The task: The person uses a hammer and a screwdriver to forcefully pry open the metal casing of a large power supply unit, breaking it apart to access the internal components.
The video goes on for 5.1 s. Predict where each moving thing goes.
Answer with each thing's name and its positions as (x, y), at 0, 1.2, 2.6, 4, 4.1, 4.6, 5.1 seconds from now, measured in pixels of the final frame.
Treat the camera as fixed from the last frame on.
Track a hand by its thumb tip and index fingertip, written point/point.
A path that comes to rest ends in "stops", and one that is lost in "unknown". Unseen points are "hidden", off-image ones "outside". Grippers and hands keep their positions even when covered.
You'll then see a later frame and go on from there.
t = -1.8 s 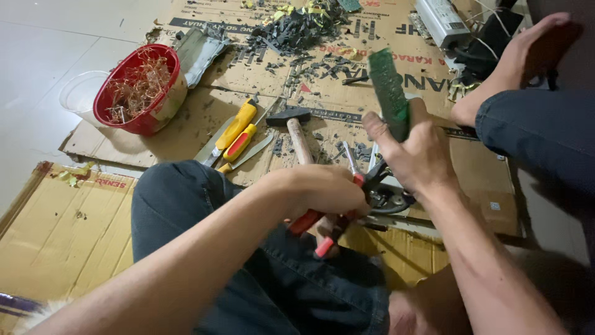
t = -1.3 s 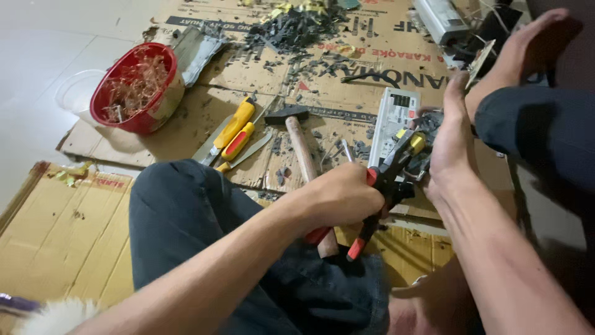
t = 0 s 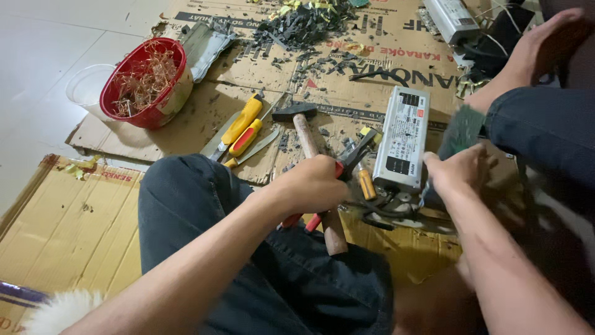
red and black pliers: (337, 177) (328, 174) (322, 173) (336, 213) stops
green circuit board: (457, 145) (458, 157) stops
small yellow-taped transformer: (369, 135) (413, 146) hidden (379, 155) (381, 155) (381, 168) (374, 167)
amber-handled screwdriver: (363, 177) (363, 177) (375, 188) (347, 177) (341, 180) (340, 183) (338, 185)
silver power supply unit with black cables: (403, 137) (403, 137) (412, 126) (376, 147) stops
left hand: (334, 193)/(330, 197) (336, 191)/(334, 181) (358, 178)/(361, 170) (359, 178)/(355, 180) (353, 181)/(346, 186) stops
right hand: (424, 155)/(477, 152) (407, 140)/(407, 136) (384, 162)/(435, 161) (371, 168)/(384, 156) (376, 160)/(385, 153) (386, 181)/(393, 152) (377, 162)/(378, 170)

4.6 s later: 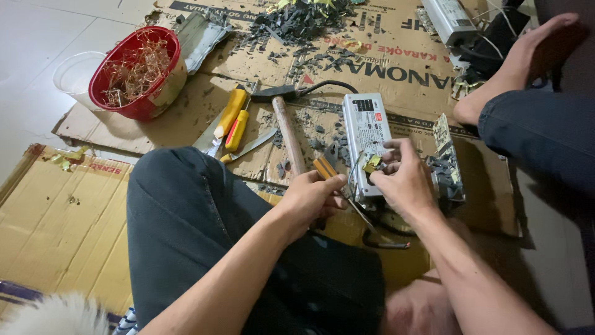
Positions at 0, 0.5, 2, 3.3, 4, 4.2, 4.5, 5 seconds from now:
amber-handled screwdriver: (334, 178) (332, 180) (328, 158) (372, 122) (381, 122) (392, 128) (400, 126) (400, 122)
wooden-handled hammer: (290, 140) (290, 140) (290, 140) (290, 140) (290, 140) (290, 140) (292, 137) (303, 119)
left hand: (346, 176)/(339, 182) (345, 178)/(339, 184) (343, 160)/(336, 159) (387, 130)/(372, 118) (394, 128)/(379, 113) (387, 142)/(365, 117) (311, 162)/(285, 158) (325, 138)/(316, 141)
right hand: (380, 177)/(387, 148) (371, 158)/(372, 166) (371, 178)/(377, 155) (361, 170)/(375, 159) (376, 142)/(377, 152) (378, 135)/(376, 153) (377, 140)/(380, 149) (374, 142)/(377, 145)

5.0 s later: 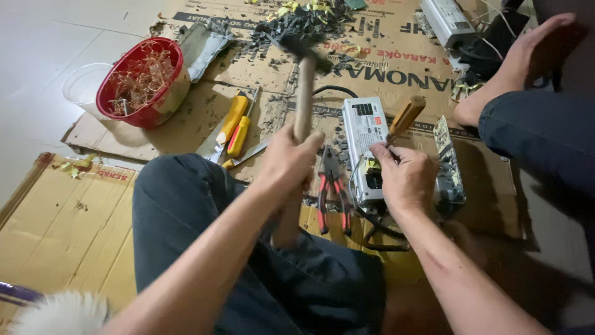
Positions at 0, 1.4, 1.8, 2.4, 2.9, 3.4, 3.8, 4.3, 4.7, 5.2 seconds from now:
amber-handled screwdriver: (399, 127) (394, 134) (398, 131) (402, 129) (406, 147) (408, 146) (384, 157) (355, 171) (349, 171) (342, 163)
wooden-handled hammer: (301, 126) (379, 124) (381, 118) (412, 87) (383, 154) (299, 146) (300, 166) stops
left hand: (324, 143)/(316, 147) (382, 151)/(353, 177) (362, 146)/(341, 168) (372, 139)/(362, 135) (372, 164)/(351, 193) (306, 154)/(296, 167) (402, 164)/(378, 159) (350, 184)/(342, 190) (353, 164)/(339, 143) (341, 153)/(335, 170)
right hand: (373, 147)/(377, 150) (385, 157)/(394, 174) (383, 149)/(392, 175) (392, 175)/(406, 167) (391, 165)/(386, 167) (375, 160)/(378, 162) (381, 171)/(387, 170) (366, 174)/(378, 162) (374, 166)/(376, 158) (376, 171)/(375, 163)

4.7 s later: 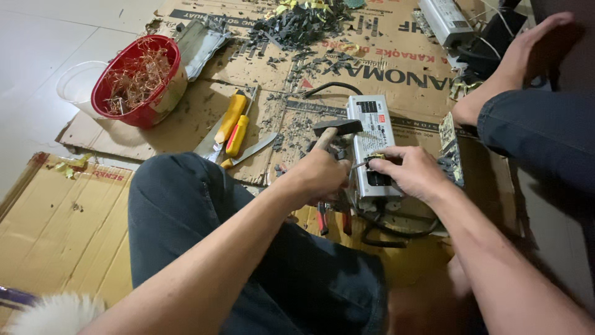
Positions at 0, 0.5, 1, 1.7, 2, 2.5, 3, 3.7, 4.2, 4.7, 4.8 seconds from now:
amber-handled screwdriver: (350, 168) (339, 163) (349, 173) (352, 195) hidden hidden hidden (343, 199) (347, 190) stops
left hand: (353, 162)/(339, 140) (342, 150)/(335, 168) (350, 170)/(346, 176) (366, 173)/(360, 185) (365, 168)/(356, 180) (364, 169)/(355, 180) (350, 177)/(350, 184) (337, 178)/(339, 182) (364, 161)/(355, 162) (365, 146)/(361, 154) (366, 138)/(361, 149)
right hand: (374, 163)/(376, 156) (376, 168)/(375, 161) (368, 166)/(379, 165) (364, 165)/(368, 167) (358, 165)/(364, 170) (366, 165)/(374, 166) (368, 164)/(376, 164) (378, 169)/(385, 166) (378, 163)/(378, 159) (370, 151)/(370, 154) (369, 145)/(370, 152)

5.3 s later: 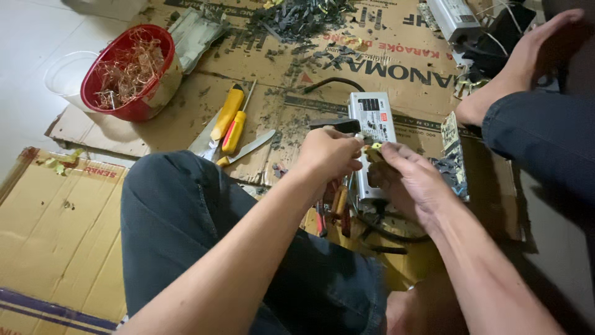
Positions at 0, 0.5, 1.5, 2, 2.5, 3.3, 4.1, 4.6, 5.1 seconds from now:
small yellow-taped transformer: (374, 150) (377, 163) (378, 164) (378, 164) (378, 164) (378, 164) (378, 164) (383, 164) (376, 162)
amber-handled screwdriver: (342, 197) (342, 197) (338, 186) (408, 115) (417, 119) (423, 121) (401, 124) (451, 137) (442, 148)
left hand: (361, 144)/(356, 148) (311, 170)/(308, 151) (318, 159)/(311, 168) (319, 164)/(309, 168) (318, 163)/(310, 167) (317, 165)/(307, 164) (319, 169)/(310, 172) (378, 173)/(378, 149) (379, 158)/(366, 168)
right hand: (377, 143)/(373, 149) (385, 161)/(385, 157) (336, 166)/(332, 154) (394, 123)/(401, 139) (411, 121)/(420, 130) (411, 124)/(423, 128) (392, 134)/(403, 135) (426, 141)/(443, 142) (418, 142)/(423, 151)

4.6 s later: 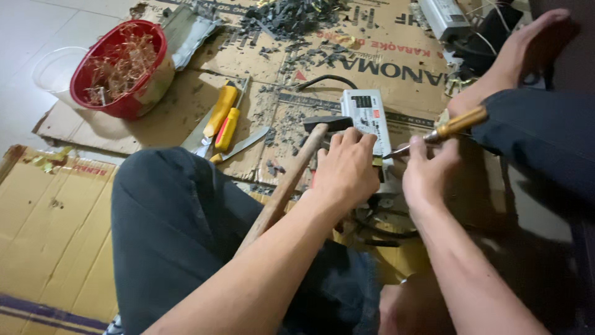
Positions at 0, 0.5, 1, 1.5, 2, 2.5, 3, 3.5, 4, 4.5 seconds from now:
amber-handled screwdriver: (442, 132) (432, 145) (438, 134) (435, 123) (428, 126) (425, 123) (418, 123) (421, 122) (406, 124) (400, 120)
left hand: (372, 170)/(371, 146) (372, 155)/(360, 165) (382, 166)/(366, 157) (364, 156)/(363, 142) (353, 176)/(355, 159) (365, 174)/(359, 164) (365, 172)/(362, 163) (373, 168)/(362, 165) stops
right hand: (418, 138)/(434, 139) (410, 140)/(416, 148) (415, 135)/(423, 141) (408, 130)/(419, 135) (400, 131)/(410, 135) (402, 133)/(415, 134) (401, 132)/(416, 127) (398, 132)/(415, 127) (390, 135)/(404, 128) (385, 133)/(402, 132)

